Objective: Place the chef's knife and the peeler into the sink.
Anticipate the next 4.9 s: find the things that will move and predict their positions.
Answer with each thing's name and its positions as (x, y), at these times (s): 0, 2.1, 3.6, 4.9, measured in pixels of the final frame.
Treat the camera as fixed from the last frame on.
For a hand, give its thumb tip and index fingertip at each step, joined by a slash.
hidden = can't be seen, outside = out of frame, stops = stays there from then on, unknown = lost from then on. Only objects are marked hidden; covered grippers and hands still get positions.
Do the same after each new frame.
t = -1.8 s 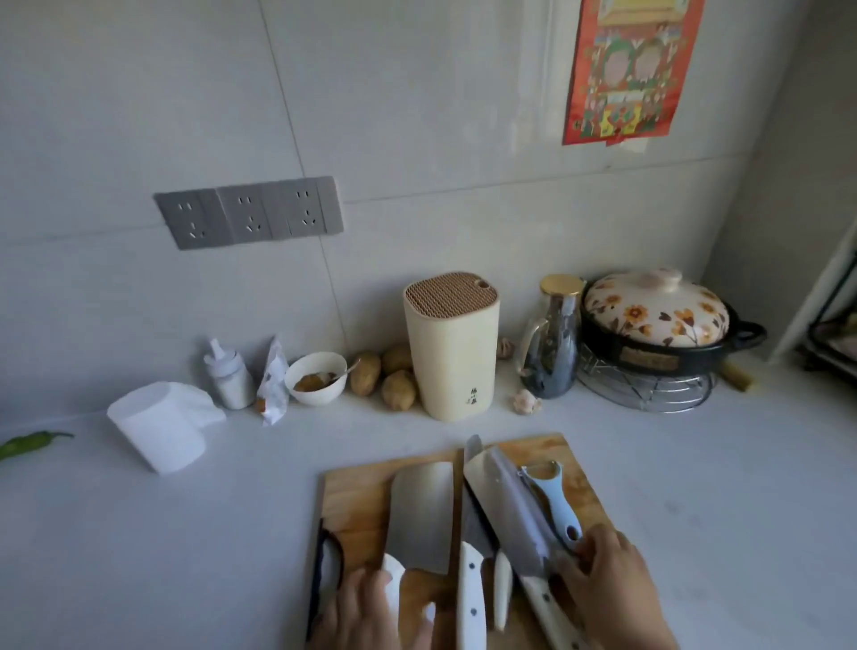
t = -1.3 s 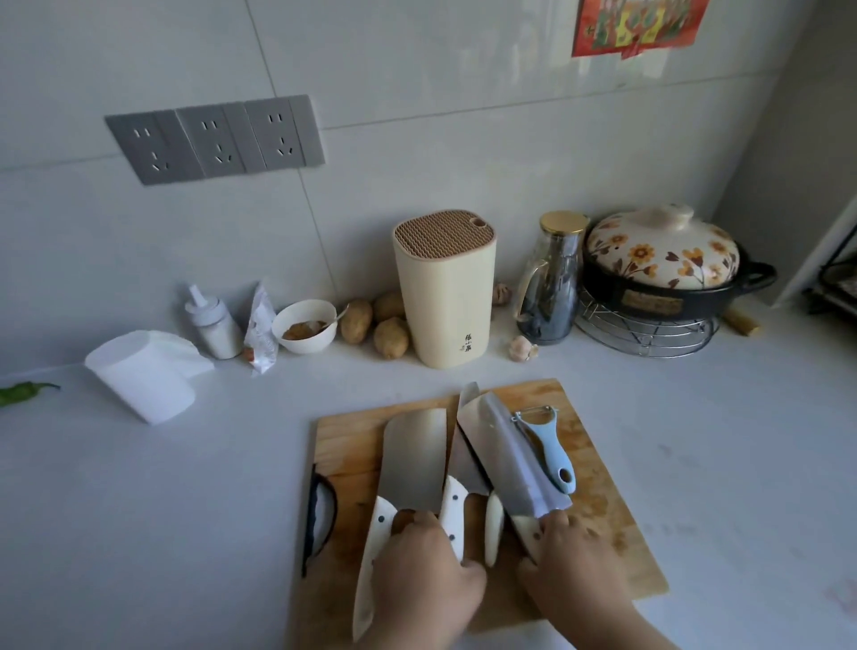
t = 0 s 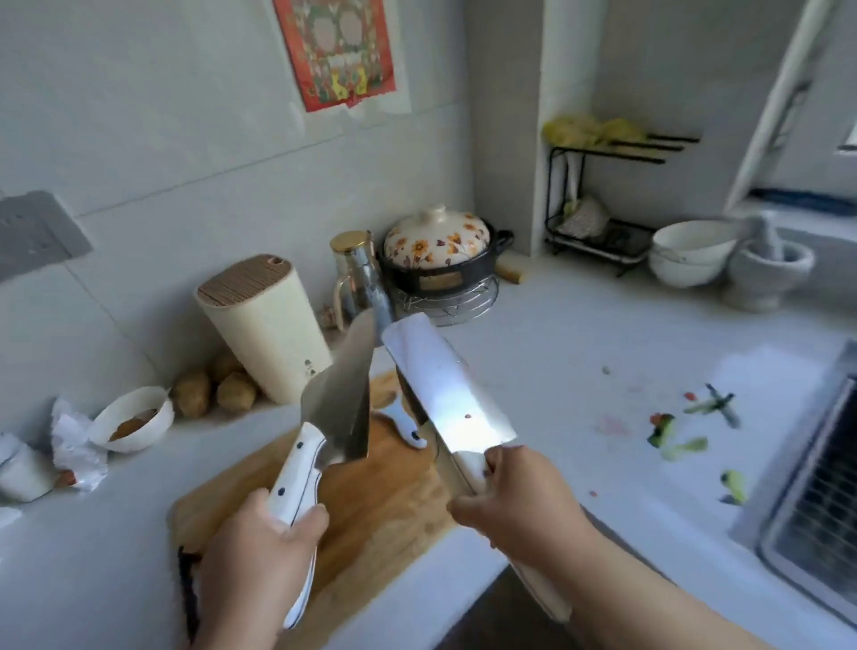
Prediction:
white-handled pointed chef's knife: (325, 409) outside hidden hidden
white-handled broad cleaver: (341, 440) outside hidden hidden
white-handled long shiny cleaver: (453, 409) outside hidden hidden
small white paring knife: (439, 456) outside hidden hidden
light blue peeler: (400, 420) hidden (418, 395) outside
left hand: (324, 498)/(292, 526) outside (429, 430)/(444, 428) outside
right hand: (461, 506)/(488, 498) outside (523, 435)/(524, 441) outside

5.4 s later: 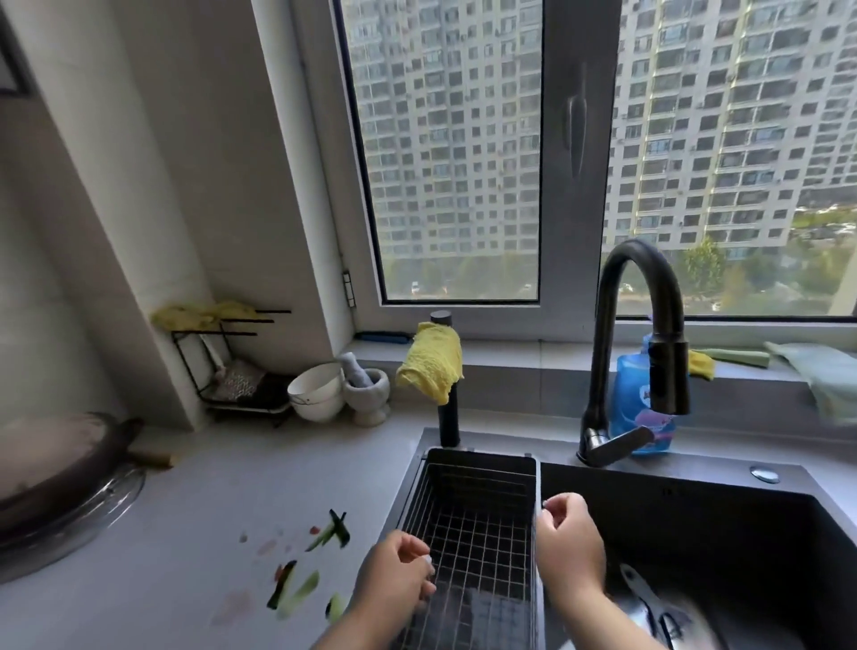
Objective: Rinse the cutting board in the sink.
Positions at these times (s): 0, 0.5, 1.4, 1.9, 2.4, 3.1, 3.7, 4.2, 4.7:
wooden cutting board: outside outside outside hidden hidden (271, 602) (659, 568) (730, 582) (752, 568)
left hand: (421, 561)/(425, 557) (199, 620)/(203, 610) unknown
right hand: (549, 514)/(544, 510) (334, 542)/(318, 526) outside unknown

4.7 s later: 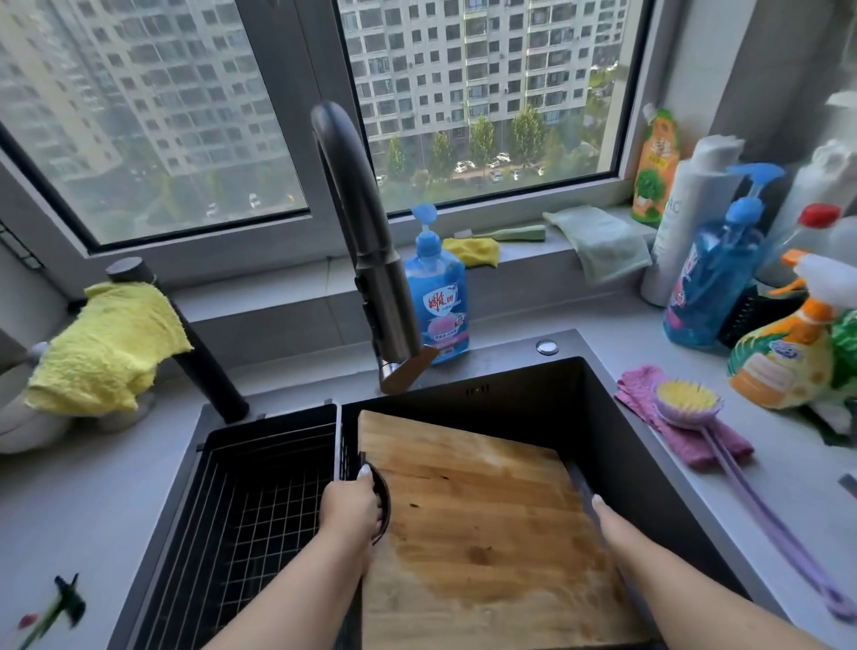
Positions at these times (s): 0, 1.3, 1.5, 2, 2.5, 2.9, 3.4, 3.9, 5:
wooden cutting board: (485, 536) (355, 565) stops
left hand: (369, 479)/(381, 490) (405, 502)/(402, 525) (390, 516)/(392, 541) (357, 485)/(367, 525) (362, 504)/(362, 548) unknown
right hand: (598, 496)/(596, 522) (485, 427)/(485, 469) (459, 416)/(462, 453) (404, 376)/(430, 331) (397, 399)/(404, 342) unknown

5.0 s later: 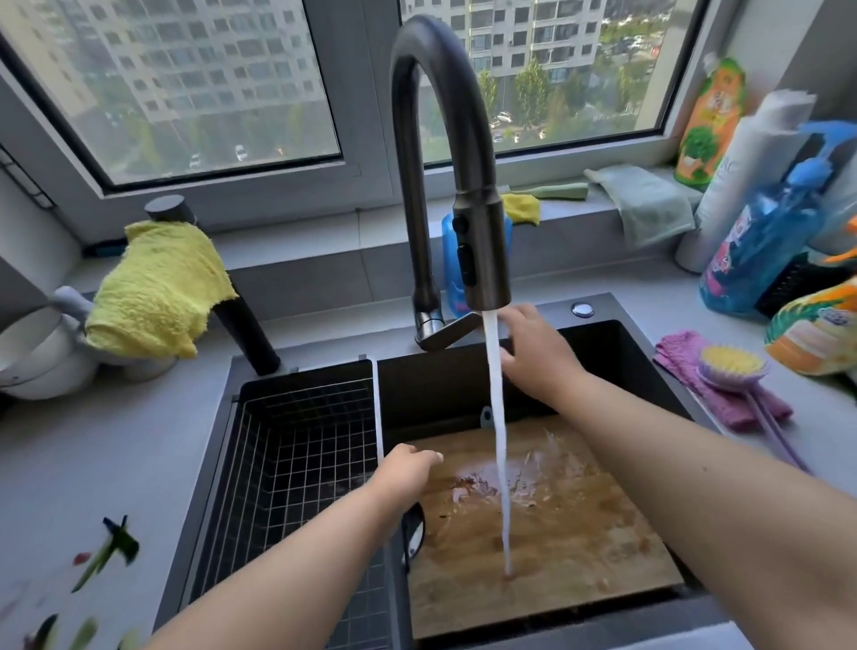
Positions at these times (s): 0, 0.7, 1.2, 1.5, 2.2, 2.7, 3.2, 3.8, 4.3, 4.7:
wooden cutting board: (529, 523) (526, 514) (525, 504) (529, 504) (558, 487) (582, 469) (494, 463) (464, 475) (533, 488) (574, 466)
left hand: (438, 452)/(415, 447) (449, 484)/(442, 497) (431, 522)/(430, 533) (425, 507)/(438, 528) (436, 472)/(436, 505) (431, 464)/(430, 491) (341, 414)/(350, 443) (321, 441)/(337, 466) (378, 521)/(408, 523) (431, 571)/(445, 535)
right hand: (495, 347)/(491, 313) (608, 494)/(631, 493) (605, 486)/(643, 499) (611, 489)/(614, 508) (638, 412)/(640, 439) (713, 371)/(711, 396) (694, 417)/(651, 453) (626, 420)/(610, 483) (692, 369)/(688, 415) (730, 324)/(733, 349)

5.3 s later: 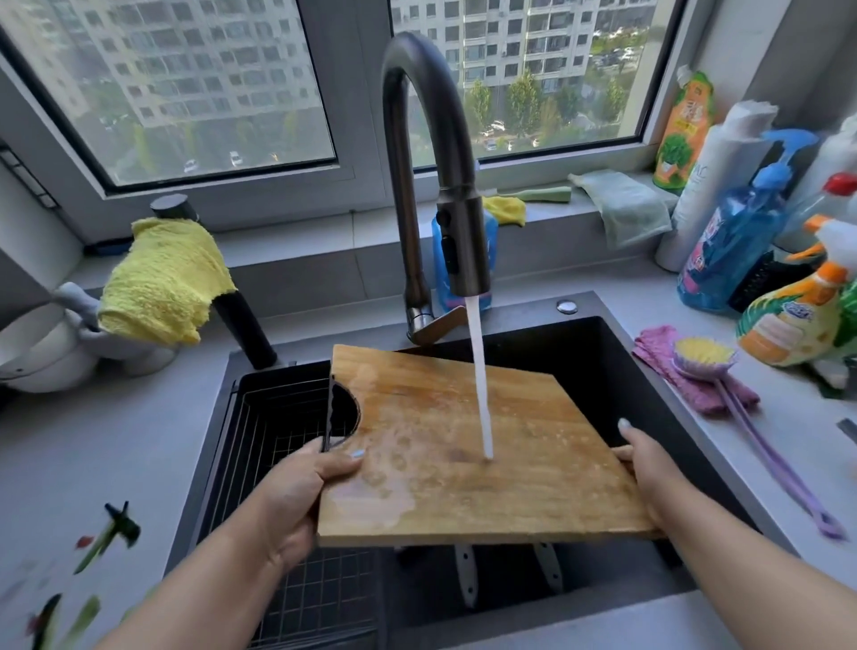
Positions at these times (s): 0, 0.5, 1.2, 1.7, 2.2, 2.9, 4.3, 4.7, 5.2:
wooden cutting board: (469, 449) (466, 462) (518, 454) (564, 457) (540, 450) (524, 451) (497, 450) (473, 456) (481, 452)
left hand: (365, 465)/(372, 443) (366, 473)/(371, 453) (388, 482)/(396, 463) (436, 532)/(429, 525) (412, 532)/(413, 525) (406, 492)/(401, 503) (341, 473)/(358, 493) (329, 470)/(348, 480) (350, 423)/(361, 441)
right hand: (612, 426)/(595, 473) (600, 427)/(591, 486) (644, 363)/(642, 417) (693, 337)/(680, 379) (677, 353)/(673, 383) (659, 368)/(672, 396) (626, 360)/(636, 387) (616, 396)/(604, 432) (607, 418)/(605, 472)

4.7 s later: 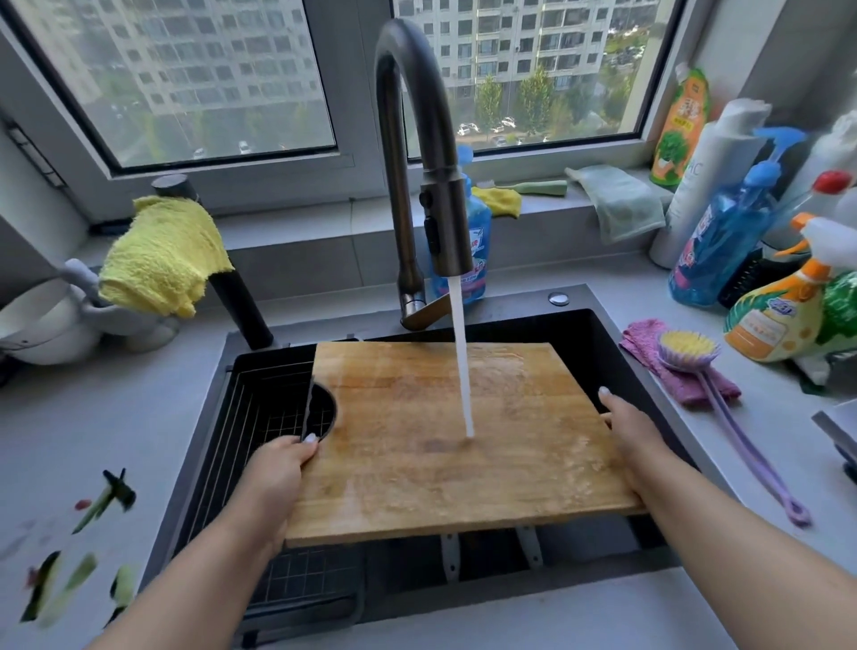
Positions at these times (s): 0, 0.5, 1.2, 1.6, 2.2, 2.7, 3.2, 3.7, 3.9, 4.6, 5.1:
wooden cutting board: (455, 436) (463, 432) (449, 439) (447, 424) (465, 428) (458, 387) (477, 397) (421, 429) (404, 424) (498, 453) (513, 458)
left hand: (315, 441)/(333, 452) (336, 397)/(346, 415) (317, 418)/(323, 438) (323, 395)/(324, 398) (355, 422)/(353, 418) (313, 350)/(342, 376) (322, 356)/(329, 361) (289, 384)/(304, 381) (287, 376)/(301, 372) (381, 432)/(389, 413) (400, 434)/(377, 438)
right hand: (597, 383)/(586, 420) (589, 405)/(584, 457) (568, 362)/(572, 407) (572, 380)/(563, 428) (585, 379)/(562, 431) (612, 372)/(568, 402) (599, 359)/(567, 377) (552, 407)/(535, 410) (530, 412)/(513, 419) (599, 410)/(597, 416) (613, 412)/(608, 422)

